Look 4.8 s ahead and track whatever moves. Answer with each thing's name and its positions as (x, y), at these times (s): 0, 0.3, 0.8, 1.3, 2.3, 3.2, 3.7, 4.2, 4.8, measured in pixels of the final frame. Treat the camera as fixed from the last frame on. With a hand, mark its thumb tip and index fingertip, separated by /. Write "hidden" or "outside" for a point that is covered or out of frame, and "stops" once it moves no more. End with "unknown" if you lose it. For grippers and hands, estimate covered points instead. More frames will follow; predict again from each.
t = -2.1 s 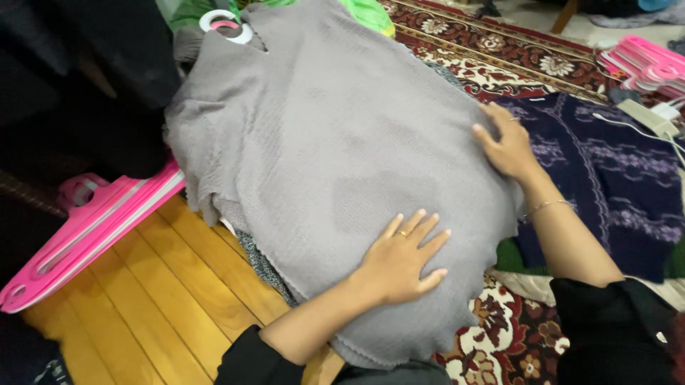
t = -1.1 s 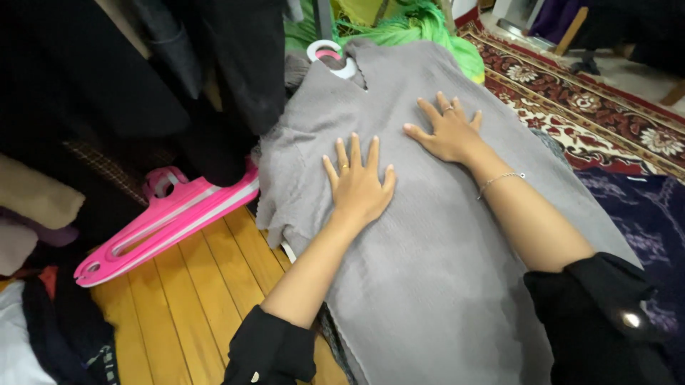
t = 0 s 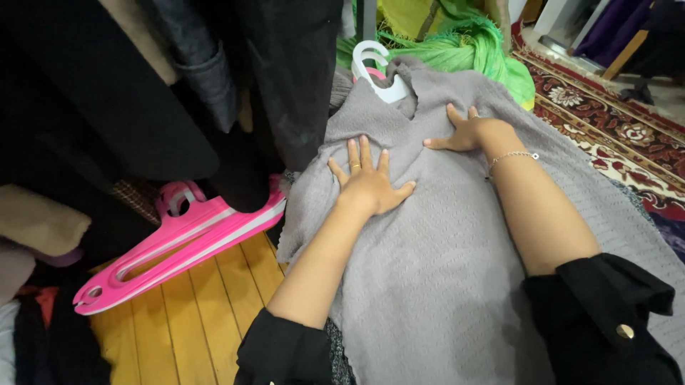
left hand: (411, 184)/(383, 154) (414, 184)/(383, 154) (414, 181)/(389, 149) (382, 182)/(359, 152) (370, 235)/(361, 203) outside outside outside outside
right hand: (425, 144)/(451, 107) (409, 130)/(456, 102) (376, 148)/(370, 107) (365, 161)/(360, 129) (375, 152)/(361, 121) (124, 328)/(131, 318) outside (47, 371)/(49, 357) (119, 350)/(106, 326)

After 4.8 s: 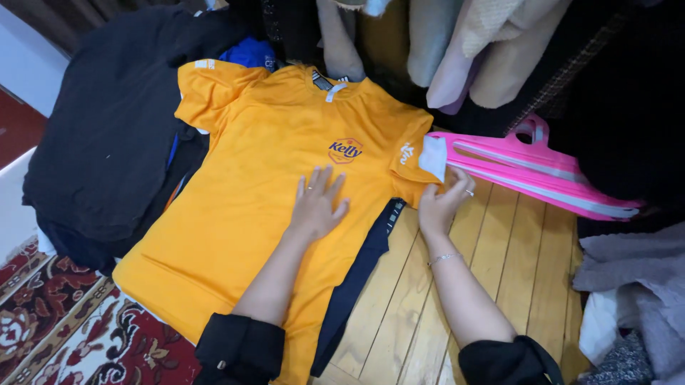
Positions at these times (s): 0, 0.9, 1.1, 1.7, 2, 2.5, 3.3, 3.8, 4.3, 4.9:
orange Kelly T-shirt: (255, 203) (260, 203) (260, 203) (257, 203) (257, 206) (257, 210) (282, 224) (372, 247) (435, 247) (433, 239)
left hand: (346, 202)/(344, 178) (375, 227)/(371, 190) (373, 224)/(372, 191) (340, 189)/(350, 180) (359, 203)/(367, 199) (359, 199)/(361, 201) (355, 201)/(352, 210) (396, 214)/(397, 218) (382, 192)/(373, 194) (369, 182)/(365, 186)
right hand: (434, 189)/(451, 170) (423, 177)/(448, 154) (407, 185)/(421, 169) (409, 184)/(416, 172) (365, 208)/(365, 188) (362, 213)/(372, 202) (431, 261)/(425, 249) (553, 260)/(528, 251) (590, 250)/(588, 239) (595, 226)/(588, 205)

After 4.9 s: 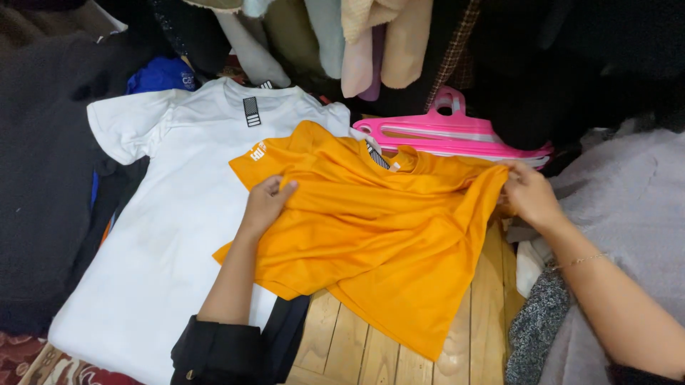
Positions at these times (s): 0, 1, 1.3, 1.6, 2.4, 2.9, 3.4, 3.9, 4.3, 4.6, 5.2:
orange Kelly T-shirt: (369, 225) (381, 212) (384, 209) (382, 208) (380, 205) (358, 182) (360, 201) (375, 242) stops
left hand: (295, 183)/(293, 187) (261, 164)/(257, 173) (265, 183)/(265, 177) (265, 176)/(265, 162) (252, 163)/(253, 167) (219, 144)/(216, 139) (216, 152)/(224, 163) (290, 191)/(292, 185) (324, 197)/(327, 193) stops
right hand: (500, 182)/(493, 164) (517, 169)/(510, 167) (545, 159)/(531, 155) (536, 162)/(529, 153) (515, 158)/(518, 154) (534, 146)/(539, 140) (522, 152)/(516, 159) (464, 235)/(464, 227) (500, 165)/(499, 145) (484, 175)/(492, 139) (496, 156)/(506, 153)

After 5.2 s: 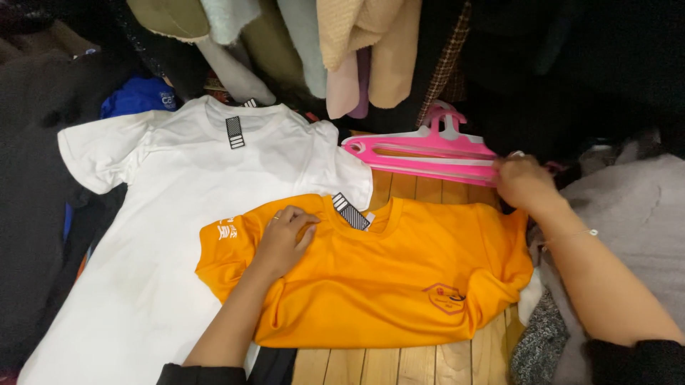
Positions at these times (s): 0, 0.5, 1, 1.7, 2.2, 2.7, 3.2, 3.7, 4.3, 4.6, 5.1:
orange Kelly T-shirt: (369, 276) (369, 276) (369, 276) (375, 275) (374, 276) (373, 275) (371, 274) (368, 275) (352, 281) (345, 279) (349, 276)
pink plastic hanger: (441, 149) (425, 185) (426, 185) (438, 167) (442, 168) (435, 168) (409, 183) (368, 206) (334, 208) (339, 199) (324, 190)
left hand: (314, 227)/(316, 223) (312, 226)/(316, 222) (322, 230)/(324, 217) (341, 224)/(326, 227) (313, 219)/(317, 208) (312, 215)/(320, 193) (318, 211)/(322, 192) (333, 218)/(338, 196) (317, 207)/(316, 180) (302, 237)/(292, 188) (308, 241)/(296, 183)
right hand: (490, 175)/(500, 170) (474, 207)/(471, 185) (463, 223)/(464, 179) (469, 209)/(483, 152) (481, 207)/(487, 148) (472, 206)/(477, 146) (447, 223)/(449, 165) (407, 248)/(409, 191) (371, 249)/(379, 192) (380, 242)/(388, 186) (370, 230)/(371, 190)

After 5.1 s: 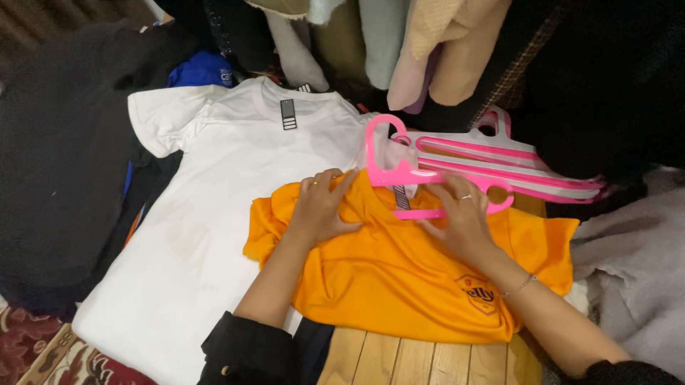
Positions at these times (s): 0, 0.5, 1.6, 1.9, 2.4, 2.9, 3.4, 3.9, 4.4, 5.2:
orange Kelly T-shirt: (398, 265) (397, 261) (400, 253) (402, 252) (401, 257) (403, 261) (404, 259) (403, 254) (403, 258) (398, 267)
pink plastic hanger: (391, 178) (384, 168) (384, 169) (386, 173) (389, 182) (393, 189) (402, 182) (408, 183) (407, 188) (412, 199)
left hand: (359, 227)/(356, 169) (357, 220)/(345, 162) (348, 190)/(337, 172) (339, 185)/(323, 185) (347, 195)/(330, 188) (348, 196)/(333, 190) (351, 196)/(342, 176) (354, 215)/(347, 174) (359, 226)/(350, 175) (358, 237)/(350, 188)
right hand: (420, 224)/(428, 185) (419, 231)/(402, 207) (485, 197)/(483, 201) (510, 195)/(503, 197) (472, 188)/(469, 189) (460, 203)/(456, 188) (463, 193)/(459, 179) (460, 202)/(460, 192) (457, 204)/(458, 193) (493, 297)/(511, 229)

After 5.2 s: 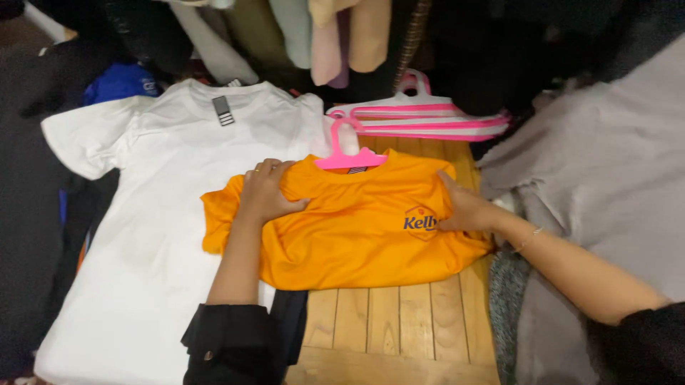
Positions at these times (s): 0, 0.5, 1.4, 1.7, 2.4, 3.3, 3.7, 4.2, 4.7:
orange Kelly T-shirt: (351, 225) (399, 231) outside outside outside outside outside outside outside
pink plastic hanger: (350, 161) (411, 162) outside outside outside outside outside outside outside
left hand: (309, 206)/(293, 165) (339, 208)/(331, 165) outside outside (684, 128)/(681, 73) (676, 129)/(669, 74) (662, 106)/(670, 52) (683, 111)/(678, 65) (645, 289)/outside
right hand: (434, 229)/(438, 170) (536, 236)/(527, 173) outside outside outside outside outside outside outside

